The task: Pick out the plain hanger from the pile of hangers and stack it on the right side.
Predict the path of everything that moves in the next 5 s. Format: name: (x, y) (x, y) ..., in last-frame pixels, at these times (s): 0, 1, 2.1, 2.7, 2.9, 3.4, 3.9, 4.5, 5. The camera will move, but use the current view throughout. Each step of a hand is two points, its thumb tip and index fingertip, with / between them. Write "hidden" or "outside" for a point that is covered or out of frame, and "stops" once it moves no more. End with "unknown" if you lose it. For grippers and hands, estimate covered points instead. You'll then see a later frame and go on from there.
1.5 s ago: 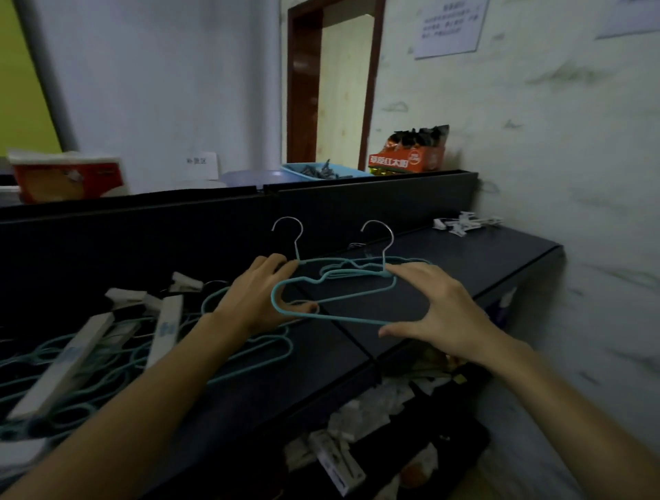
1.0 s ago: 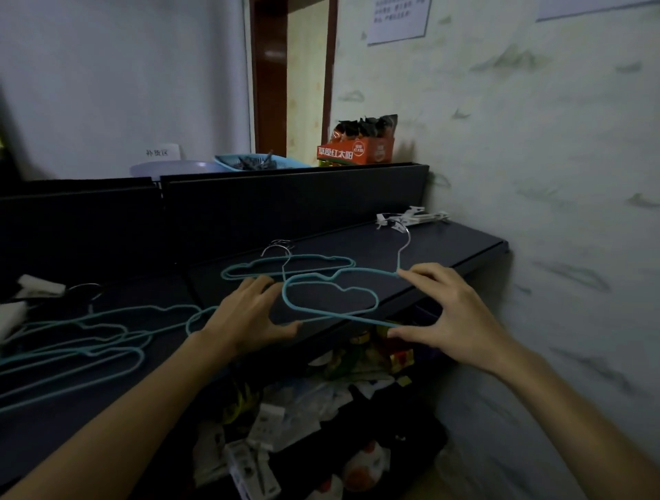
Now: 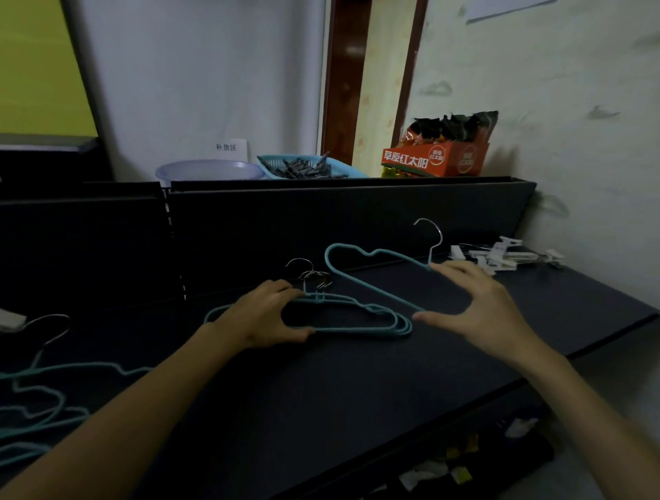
teal plain hanger: (307, 314) (320, 316) hidden hidden hidden hidden hidden hidden hidden
teal plain hanger: (418, 287) (378, 304) (321, 315) stops
left hand: (316, 330)/(306, 285) (295, 313)/(286, 281) (222, 378)/(198, 345) outside outside unknown
right hand: (417, 317)/(424, 262) (384, 329)/(383, 284) (286, 346)/(288, 292) outside/(147, 485) outside unknown

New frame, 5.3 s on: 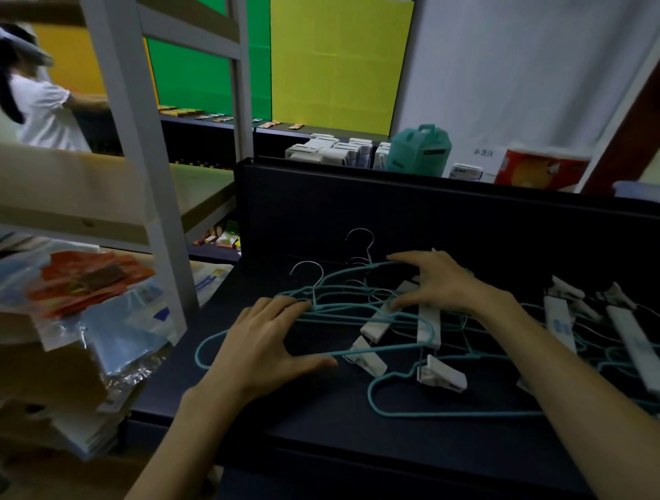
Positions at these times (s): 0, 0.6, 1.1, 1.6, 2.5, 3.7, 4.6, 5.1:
teal plain hanger: (315, 335) (456, 339) outside outside outside outside hidden hidden
teal plain hanger: (371, 283) (584, 316) outside outside outside outside outside outside
left hand: (336, 359)/(312, 301) (478, 374)/(447, 301) outside outside outside outside outside outside
right hand: (385, 306)/(385, 254) (595, 357)/(628, 287) outside outside outside outside outside outside

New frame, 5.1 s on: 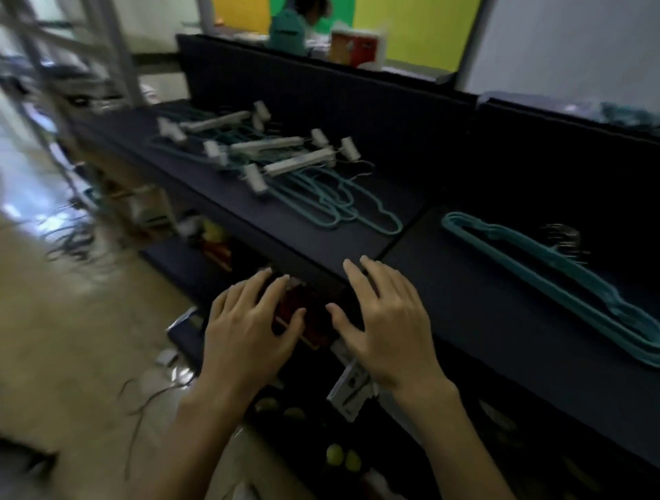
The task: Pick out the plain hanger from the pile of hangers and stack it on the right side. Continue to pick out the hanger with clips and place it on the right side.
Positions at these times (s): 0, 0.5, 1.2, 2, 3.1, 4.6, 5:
white clip hanger: (214, 122) (214, 122) (214, 122) (214, 122) (220, 119) (200, 110) (246, 150)
white clip hanger: (266, 144) (266, 144) (266, 144) (266, 144) (265, 141) (224, 135) (241, 187)
left hand: (300, 312)/(284, 281) (125, 313)/(120, 292) (38, 235)/(38, 227) (137, 111)/(146, 105) (217, 115)/(221, 104) (187, 113)/(194, 102) (225, 154)/(238, 136)
right hand: (332, 304)/(349, 262) (186, 306)/(208, 267) (82, 228)/(110, 208) (156, 108)/(181, 96) (254, 137)/(259, 115) (215, 141)/(214, 121) (228, 191)/(245, 168)

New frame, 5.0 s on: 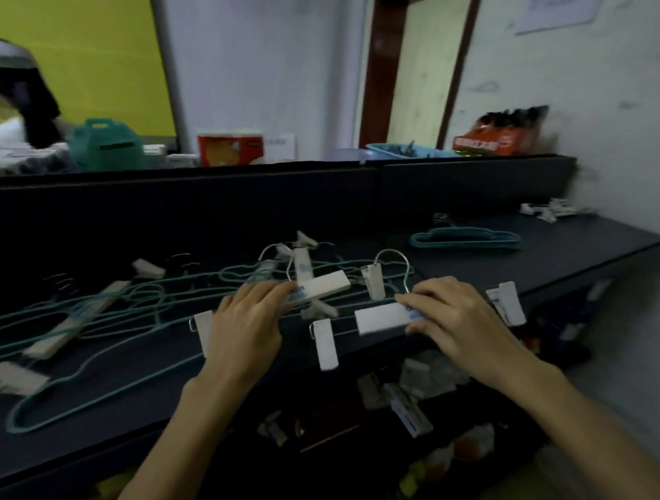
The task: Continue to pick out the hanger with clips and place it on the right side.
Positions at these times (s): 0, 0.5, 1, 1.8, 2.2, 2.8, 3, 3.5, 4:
white clip hanger: (289, 296) (476, 264) (543, 242) (556, 204) (552, 199) (543, 192) (549, 195) (558, 206) (565, 204)
white clip hanger: (412, 312) (609, 286) (653, 253) (647, 211) (633, 223) (593, 220) (592, 220) (598, 217) (598, 217)
left hand: (270, 318)/(289, 286) (458, 281)/(480, 254) (527, 254)/(546, 233) (548, 210)/(560, 195) (553, 204)/(558, 192) (545, 193)/(548, 182) (548, 196)/(553, 185) (557, 205)/(562, 200) (568, 202)/(562, 196)
right hand: (409, 326)/(399, 296) (613, 292)/(597, 268) (649, 257)/(640, 240) (643, 216)/(638, 202) (629, 229)/(623, 215) (588, 222)/(578, 212) (588, 223)/(578, 211) (629, 214)/(618, 206) (619, 201)/(611, 191)

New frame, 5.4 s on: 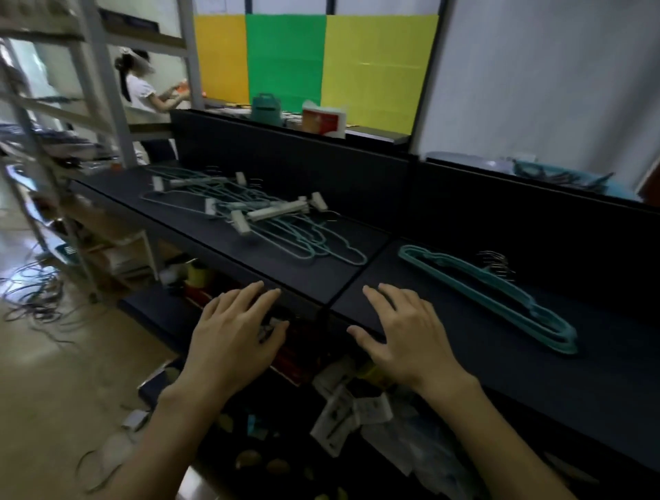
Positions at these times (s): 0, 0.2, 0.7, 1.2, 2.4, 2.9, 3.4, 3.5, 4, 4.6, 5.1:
white clip hanger: (278, 210) (278, 210) (278, 210) (278, 210) (278, 211) (314, 192) (314, 199) (309, 200) (275, 236) (265, 304) (370, 455)
teal plain hanger: hidden hidden hidden hidden hidden hidden (272, 222) (272, 222) (270, 229) (280, 266) (381, 359)
left hand: (286, 323)/(276, 296) (216, 308)/(211, 285) (174, 230)/(173, 218) (188, 196)/(192, 192) (216, 188)/(221, 184) (251, 185)/(260, 179) (253, 193)/(272, 187) (245, 195)/(268, 191) (246, 232)/(265, 215) (239, 256)/(271, 245) (326, 348)/(362, 330)
right hand: (349, 326)/(365, 283) (279, 302)/(297, 271) (231, 223)/(247, 205) (257, 193)/(272, 178) (278, 214)/(269, 207) (312, 191)/(307, 186) (304, 198)/(311, 193) (300, 200)/(307, 193) (267, 240)/(276, 221) (257, 313)/(269, 281) (355, 445)/(388, 425)

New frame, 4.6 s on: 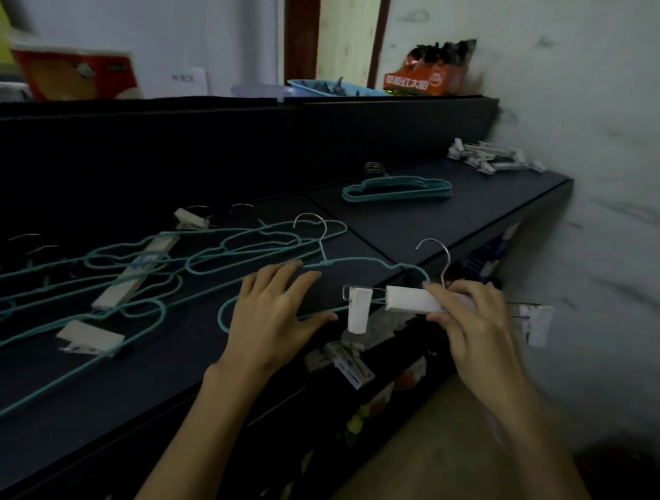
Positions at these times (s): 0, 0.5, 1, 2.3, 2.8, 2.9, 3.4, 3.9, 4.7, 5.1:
white clip hanger: (441, 302) (553, 285) (598, 257) (474, 163) (527, 174) (552, 177) (579, 180) (518, 140) (480, 144) (499, 138)
teal plain hanger: (325, 289) (457, 264) (501, 237) (392, 190) stops
left hand: (332, 313)/(312, 277) (474, 281)/(452, 256) (525, 248)/(501, 227) (405, 190)/(391, 168) (484, 171)/(461, 157) (503, 172)/(480, 160) (520, 179)/(506, 167) (478, 153)/(465, 141) (463, 148)/(450, 138) (495, 153)/(470, 149)
right hand: (439, 316)/(430, 283) (550, 289)/(545, 267) (600, 260)/(588, 244) (475, 163)/(464, 152) (527, 177)/(522, 163) (553, 179)/(546, 166) (581, 184)/(576, 171) (520, 143)/(514, 134) (478, 146)/(467, 143) (498, 138)/(487, 127)

